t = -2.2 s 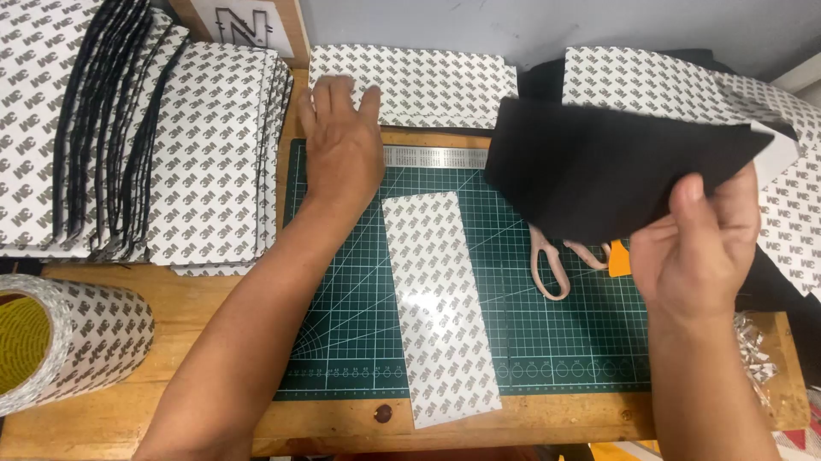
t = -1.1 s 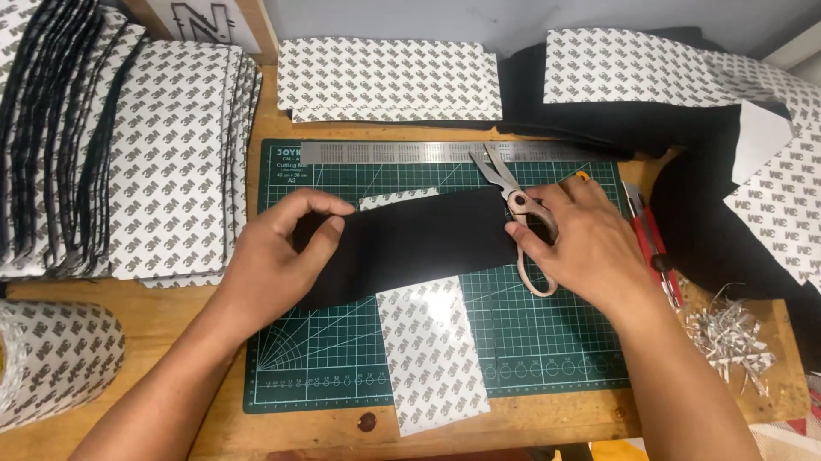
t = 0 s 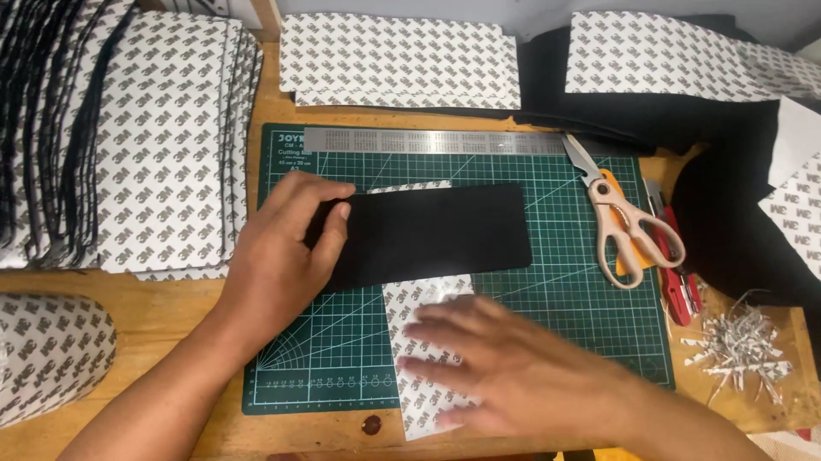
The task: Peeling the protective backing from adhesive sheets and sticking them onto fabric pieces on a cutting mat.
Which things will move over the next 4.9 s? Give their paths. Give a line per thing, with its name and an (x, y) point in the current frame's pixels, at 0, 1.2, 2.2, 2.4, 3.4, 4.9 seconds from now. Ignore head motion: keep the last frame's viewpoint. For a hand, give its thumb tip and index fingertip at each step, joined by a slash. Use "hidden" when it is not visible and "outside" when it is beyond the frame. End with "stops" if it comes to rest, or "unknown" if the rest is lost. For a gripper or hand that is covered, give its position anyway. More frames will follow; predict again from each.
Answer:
black rectangular fabric piece: (417, 236) (423, 254) (417, 267) stops
3M adhesive sheet: (423, 307) (579, 343) (483, 197) (473, 214) (468, 208) (512, 228)
left hand: (344, 213)/(349, 190) (345, 210)/(342, 168) (339, 205)/(334, 189) (332, 206)/(322, 167) (324, 202)/(296, 146) (367, 255)/(385, 186)
right hand: (439, 435)/(398, 372) (769, 355)/(736, 344) (602, 175)/(595, 169) (574, 206)/(597, 143) (596, 192)/(613, 170) (658, 222)/(669, 145)

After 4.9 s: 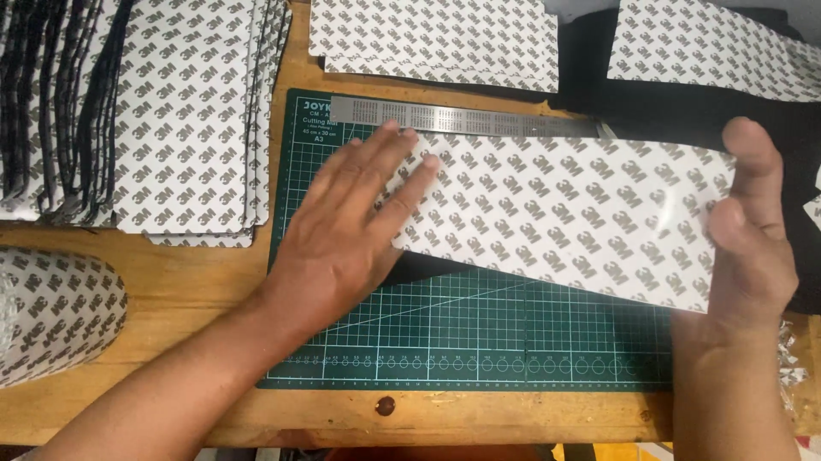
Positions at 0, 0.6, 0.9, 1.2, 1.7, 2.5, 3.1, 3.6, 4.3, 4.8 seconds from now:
3M adhesive sheet: (552, 213) (518, 142) (509, 145) (497, 153) (485, 157) (498, 142) (497, 142) (495, 165) (493, 153) (490, 150)
left hand: (395, 232)/(428, 158) (364, 170)/(326, 179) (368, 168)/(352, 159) (367, 170)/(351, 150) (357, 166)/(333, 126) (331, 161)/(333, 105) (369, 183)/(342, 104) (466, 240)/(466, 193) (597, 238)/(585, 198) (593, 238)/(583, 199)
right hand: (721, 214)/(736, 134) (682, 168)/(658, 186) (668, 185)/(656, 204) (654, 196)/(642, 166) (645, 182)/(641, 163) (656, 177)/(659, 158) (657, 202)/(656, 172) (634, 203)/(619, 185) (612, 230)/(601, 198) (610, 239)/(597, 211)

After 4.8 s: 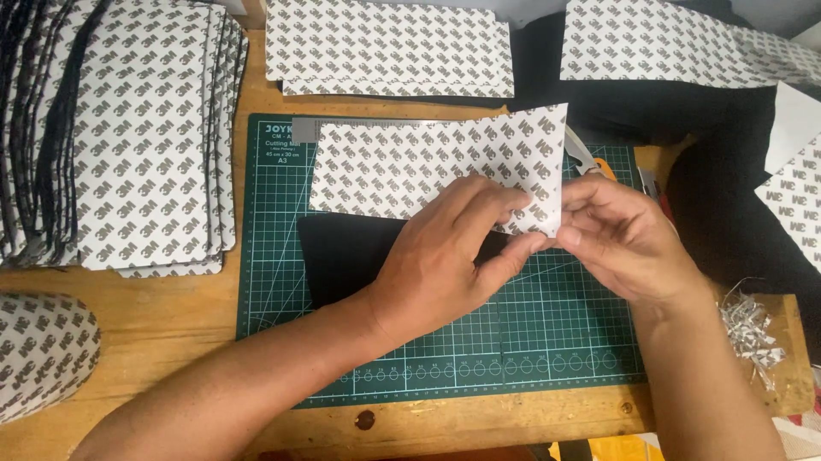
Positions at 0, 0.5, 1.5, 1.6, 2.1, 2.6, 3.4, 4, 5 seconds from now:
left hand: (539, 240)/(526, 203) (536, 244)/(530, 237) (530, 249)/(516, 248) (524, 250)/(517, 246) (511, 247)/(516, 248) (522, 241)/(514, 245) (513, 249)/(513, 248) (513, 247)/(518, 244) (497, 218)/(499, 221)
right hand: (564, 239)/(550, 212) (557, 237)/(551, 231) (544, 243)/(544, 236) (540, 244)/(544, 238) (537, 242)/(538, 239) (529, 247)/(529, 245) (526, 244)/(523, 240) (524, 243)/(524, 240) (530, 234)/(527, 231)

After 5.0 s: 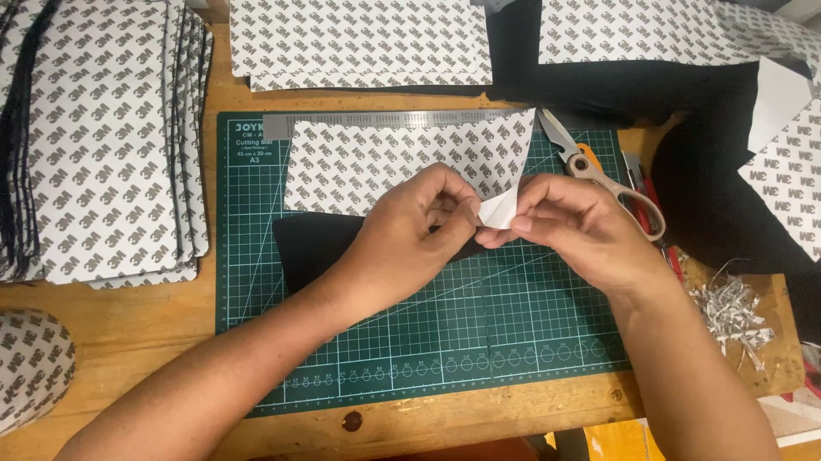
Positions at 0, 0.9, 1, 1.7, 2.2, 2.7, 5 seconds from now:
3M adhesive sheet: (407, 154) (401, 157) (401, 158) (396, 160) (395, 161) (385, 145) (504, 134)
3M printed backing paper: (494, 205) (499, 203) (499, 203) (488, 194) (495, 182) (486, 166) hidden
left hand: (475, 211)/(478, 214) (482, 229)/(480, 228) (486, 223)/(484, 225) (467, 198)/(486, 171) (505, 238)/(484, 196) (469, 183)/(471, 179) unknown
right hand: (511, 226)/(508, 223) (518, 222)/(518, 220) (519, 223)/(517, 224) (521, 216)/(516, 218) (516, 222)/(523, 218) (531, 212)/(532, 209) (639, 133)/(627, 136)

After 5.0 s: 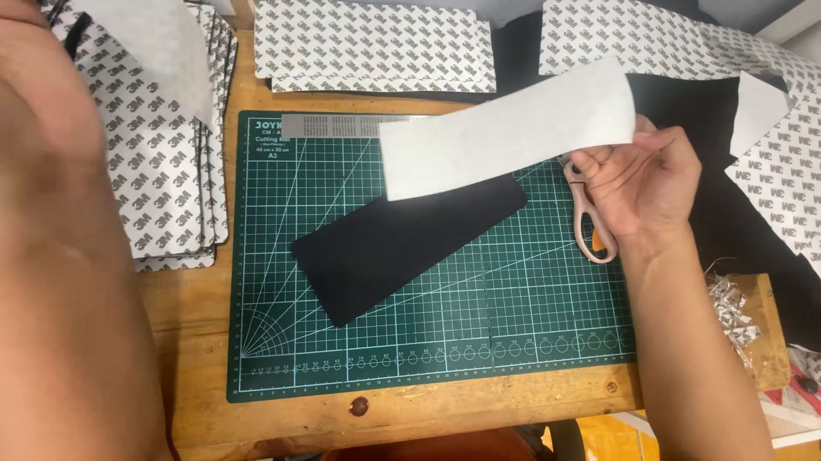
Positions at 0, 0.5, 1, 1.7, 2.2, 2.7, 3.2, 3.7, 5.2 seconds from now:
black rectangular fabric piece: (404, 246) (404, 246) (404, 246) (404, 246) (404, 246) (404, 246) (404, 246) (418, 233) (409, 250)
3M adhesive sheet: (509, 136) (514, 141) (479, 155) (481, 151) (496, 142) (489, 137) (503, 131) (503, 124) (497, 107)
3M printed backing paper: hidden hidden outside (813, 140) stops
right hand: (632, 136)/(621, 139) (609, 150)/(614, 157) (603, 153)/(605, 163) (603, 152)/(607, 156) (612, 147)/(615, 157) (619, 150)/(622, 161) (590, 142)/(590, 148) (519, 243)/(514, 232) (475, 219)/(463, 206)

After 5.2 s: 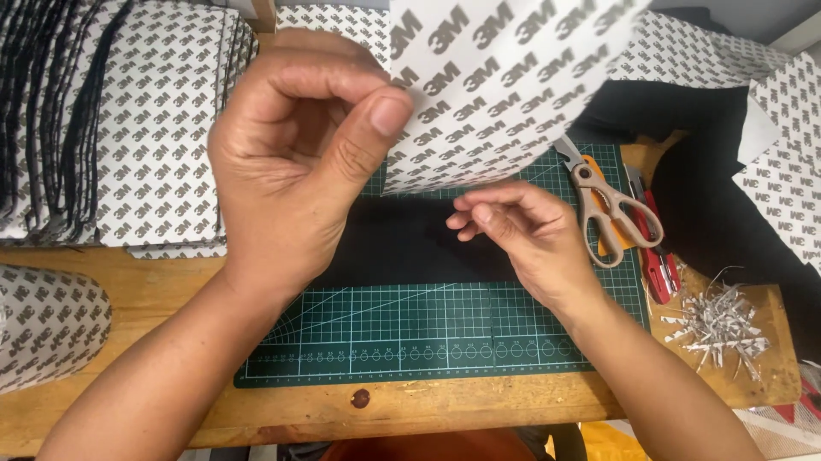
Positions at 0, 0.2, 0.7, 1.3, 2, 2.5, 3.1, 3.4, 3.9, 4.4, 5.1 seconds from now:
3M adhesive sheet: (494, 96) (486, 86) (520, 82) (516, 80) (485, 150) (490, 149) (491, 149) (477, 148) (458, 147) (442, 153) (450, 144)
left hand: (399, 103)/(372, 98) (403, 103)/(383, 100) (428, 127)/(409, 120) (402, 121)/(379, 114) (373, 118)/(340, 68) (345, 101)/(325, 51) (320, 101)/(318, 98) (310, 121)/(306, 122) (281, 160)/(277, 155) (279, 164)/(265, 146) (278, 188)/(264, 184)
right hand: (478, 215)/(468, 202) (478, 209)/(466, 186) (486, 204)/(470, 189) (622, 169)/(643, 168) (686, 160)/(701, 153) (669, 140)/(684, 147) (671, 133)/(686, 146) (660, 135)/(682, 149) (610, 151)/(649, 149) (603, 148)/(648, 145) (616, 149)/(651, 155)

